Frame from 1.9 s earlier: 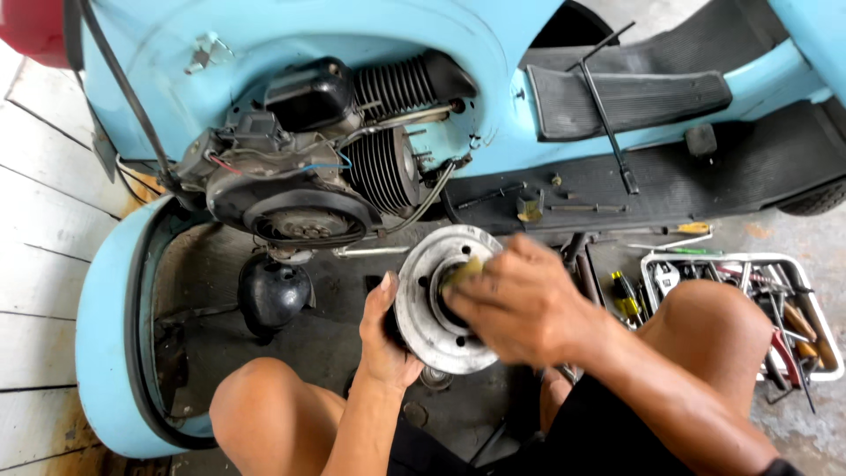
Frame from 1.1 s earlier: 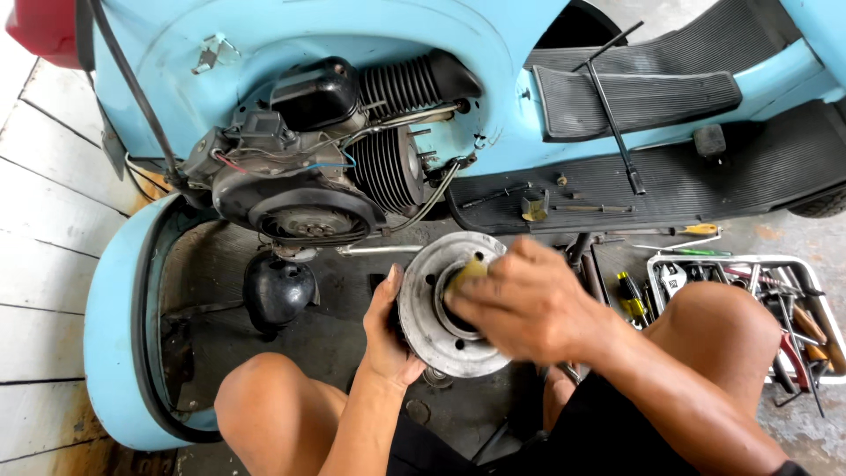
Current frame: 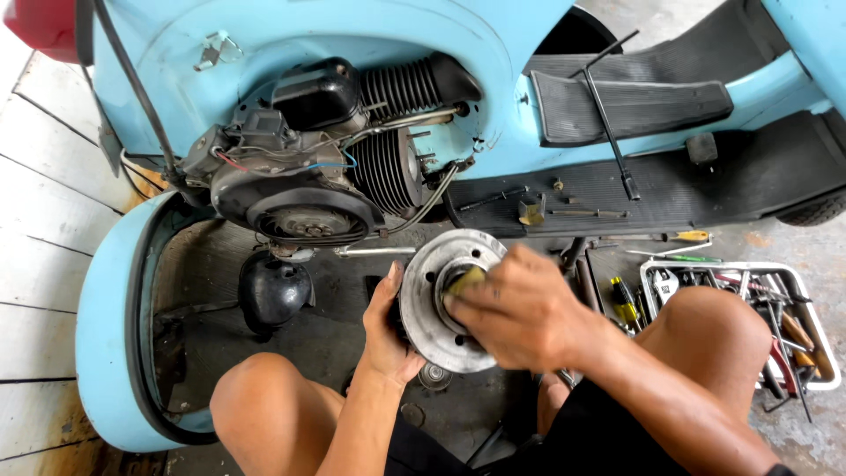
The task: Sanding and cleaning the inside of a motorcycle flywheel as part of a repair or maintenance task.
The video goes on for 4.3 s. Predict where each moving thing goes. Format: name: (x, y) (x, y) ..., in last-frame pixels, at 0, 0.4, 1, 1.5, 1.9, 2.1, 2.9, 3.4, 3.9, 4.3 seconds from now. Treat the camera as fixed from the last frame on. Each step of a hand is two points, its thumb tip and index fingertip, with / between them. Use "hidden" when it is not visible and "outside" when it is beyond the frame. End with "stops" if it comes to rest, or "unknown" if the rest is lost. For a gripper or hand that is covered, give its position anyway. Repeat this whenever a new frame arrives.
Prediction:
round finned metal flywheel: (456, 300) (458, 301) (460, 306) (458, 304) (456, 305) (452, 302) (472, 302) (481, 279) (448, 281) (448, 287)
folded piece of sandpaper: (467, 282) (472, 264) (475, 272) (474, 264) (468, 283) (471, 283) (534, 237) (553, 228) (523, 262) (488, 255)
left hand: (399, 261)/(445, 263) (399, 263)/(447, 261) (402, 268)/(445, 263) (399, 262)/(452, 256) (398, 263)/(444, 261) (389, 265)/(438, 261) (389, 265)/(453, 254) (408, 255)/(470, 240) (380, 289)/(421, 247) (387, 289)/(422, 254)
right hand: (466, 318)/(455, 317) (473, 289)/(459, 292) (478, 308)/(466, 305) (473, 290)/(462, 291) (469, 320)/(454, 317) (471, 319)/(455, 318) (532, 225)/(529, 219) (563, 212)/(559, 208) (500, 257)/(498, 246) (473, 262)/(464, 262)

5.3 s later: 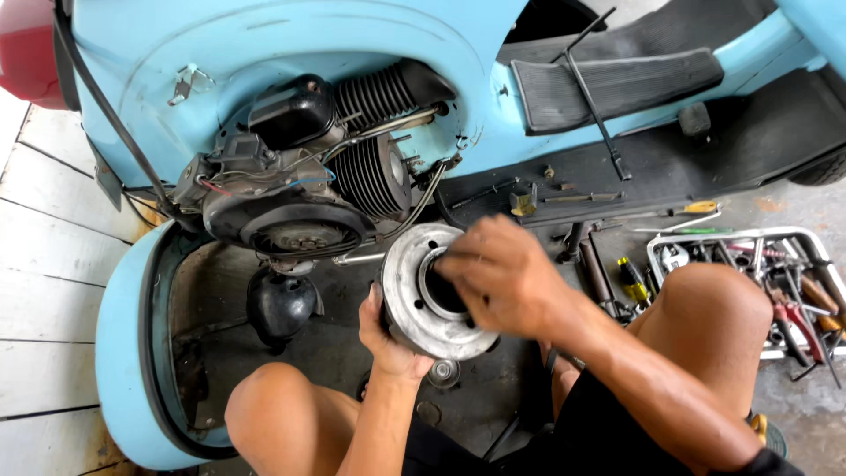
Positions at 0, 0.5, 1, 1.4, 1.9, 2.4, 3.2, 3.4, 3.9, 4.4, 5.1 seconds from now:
round finned metal flywheel: (440, 291) (437, 297) (436, 296) (436, 294) (434, 291) (436, 301) (434, 304) (434, 300) (435, 308) (433, 302) (430, 303)
folded piece of sandpaper: (447, 268) (438, 278) (435, 275) (435, 272) (434, 272) (442, 273) (435, 288) (433, 288) (438, 284) (436, 286) (441, 295)
left hand: (371, 292)/(416, 256) (371, 293)/(412, 263) (369, 293)/(410, 266) (370, 287)/(408, 261) (368, 284)/(411, 258) (365, 285)/(416, 258) (364, 277)/(410, 267) stops
right hand: (449, 272)/(443, 273) (437, 286)/(432, 292) (436, 281)/(430, 286) (436, 281)/(433, 281) (444, 283)/(434, 284) (445, 278)/(433, 284) (453, 301)/(438, 302) (448, 298)/(436, 300) (450, 296)/(432, 294) (454, 301)/(437, 304) (457, 313)/(438, 315)

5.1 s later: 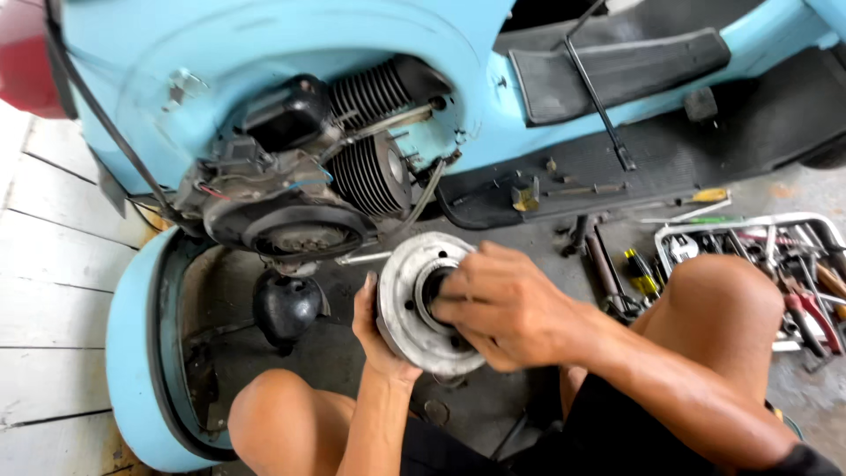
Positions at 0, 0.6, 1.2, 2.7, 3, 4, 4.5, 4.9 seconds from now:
folded piece of sandpaper: (440, 297) (439, 306) (439, 303) (438, 297) (430, 277) (438, 271) stops
left hand: (364, 281)/(411, 259) (368, 287)/(408, 271) (371, 280)/(408, 268) (362, 281)/(413, 274) (358, 276)/(399, 277) (379, 278)/(419, 259) stops
right hand: (456, 316)/(437, 318) (452, 321)/(432, 326) (452, 319)/(435, 326) (449, 318)/(440, 315) (431, 289)/(429, 290) (438, 282)/(437, 282) stops

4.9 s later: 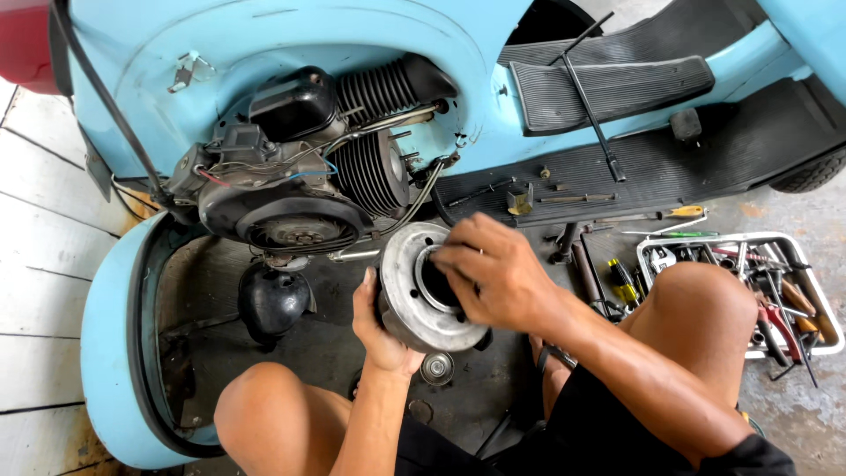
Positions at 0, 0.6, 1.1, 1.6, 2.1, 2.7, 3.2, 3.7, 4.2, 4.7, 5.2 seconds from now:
round finned metal flywheel: (434, 287) (435, 287) (432, 282) (429, 286) (433, 282) (428, 295) (437, 301) (399, 260) (357, 280) (394, 297) (389, 298)
folded piece of sandpaper: (440, 254) (443, 254) (437, 262) (434, 267) (447, 262) (537, 225) (529, 237) (511, 229) (482, 300) (460, 289) (463, 276)
black cloth rag: hidden hidden hidden hidden hidden (521, 290) (521, 290) (521, 290) (521, 290) (521, 290) (475, 250)
left hand: (372, 269)/(414, 247) (375, 267)/(414, 250) (372, 266)/(409, 256) (365, 270)/(401, 266) (375, 271)/(406, 290) (353, 285)/(384, 260) (367, 264)/(387, 221) (367, 276)/(361, 221) (312, 276)/(337, 251) (353, 281)/(373, 274) (339, 287)/(363, 273)
right hand: (439, 268)/(435, 268) (442, 257)/(440, 259) (440, 274)/(438, 271) (440, 282)/(429, 281) (442, 259)/(437, 260) (529, 209)/(518, 212) (518, 220)/(514, 222) (512, 215)/(500, 218) (486, 315)/(483, 308) (447, 296)/(458, 282) (487, 310)/(477, 303)

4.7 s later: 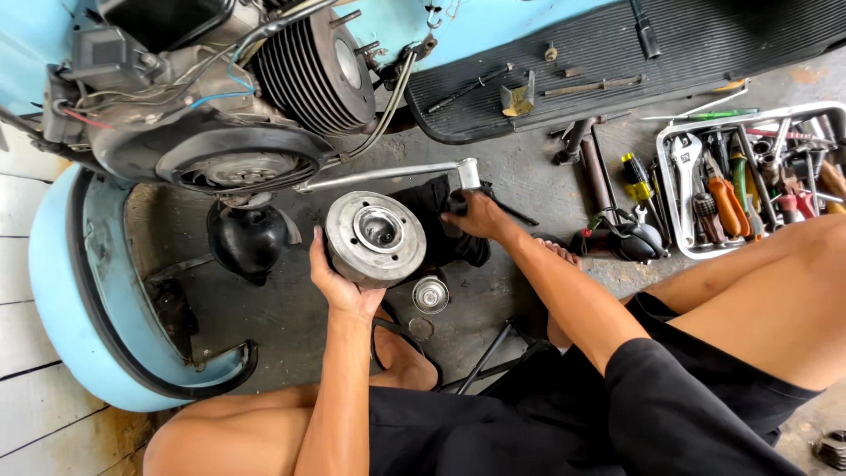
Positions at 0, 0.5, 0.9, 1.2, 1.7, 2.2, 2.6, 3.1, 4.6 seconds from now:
round finned metal flywheel: (374, 238) (370, 238) (366, 253) (346, 234) (353, 232) (348, 256) (341, 256) (353, 268) (291, 261)
black cloth rag: (452, 230) (475, 254) (369, 172) (447, 210) (422, 186) (435, 197) (416, 230) (434, 226) (468, 257)
left hand: (321, 226)/(347, 213) (307, 233)/(335, 211) (301, 226)/(340, 196) (259, 243)/(293, 199) (267, 251)/(307, 196) (248, 274)/(279, 216) (248, 278)/(276, 222) (261, 280)/(300, 239) (211, 293)/(250, 230)
right hand: (442, 215)/(454, 196) (484, 242)/(472, 234) (377, 232)/(347, 203) (493, 156)/(464, 155) (422, 170)/(410, 153) (496, 162)/(444, 133) (455, 204)/(417, 177) (476, 263)/(432, 223) (468, 208)/(476, 216)

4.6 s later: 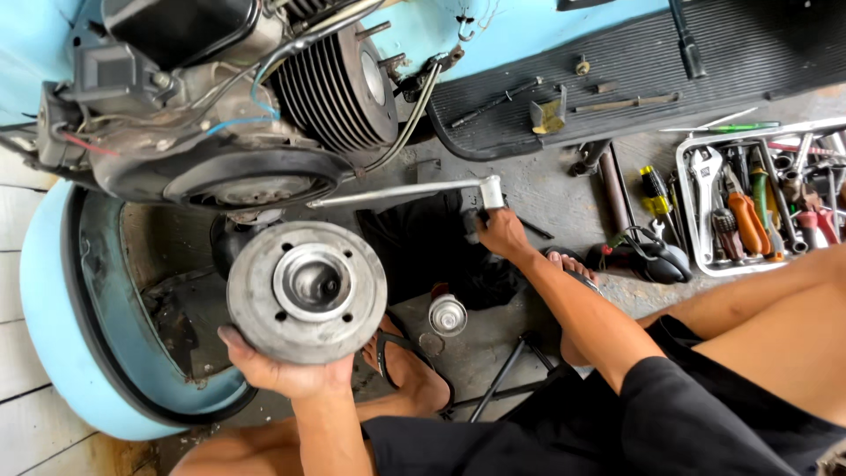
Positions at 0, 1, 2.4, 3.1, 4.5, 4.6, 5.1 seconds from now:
round finned metal flywheel: (307, 291) (363, 289) (427, 311) (430, 297) (427, 305) (425, 307) (424, 313)
folded piece of sandpaper: (476, 221) (476, 230) (452, 311) (499, 284) (469, 297) (459, 306) (454, 296)
left hand: (224, 332)/(263, 257) (280, 312)/(307, 258) (324, 335)/(391, 264) (330, 311)/(380, 252) (349, 321)/(401, 264) (345, 321)/(402, 262) (349, 331)/(402, 269)
right hand: (477, 218)/(485, 226) (472, 254)/(468, 226) (455, 324)/(448, 304) (505, 301)/(522, 227) (474, 301)/(427, 303) (467, 331)/(426, 317) (433, 315)/(435, 318)

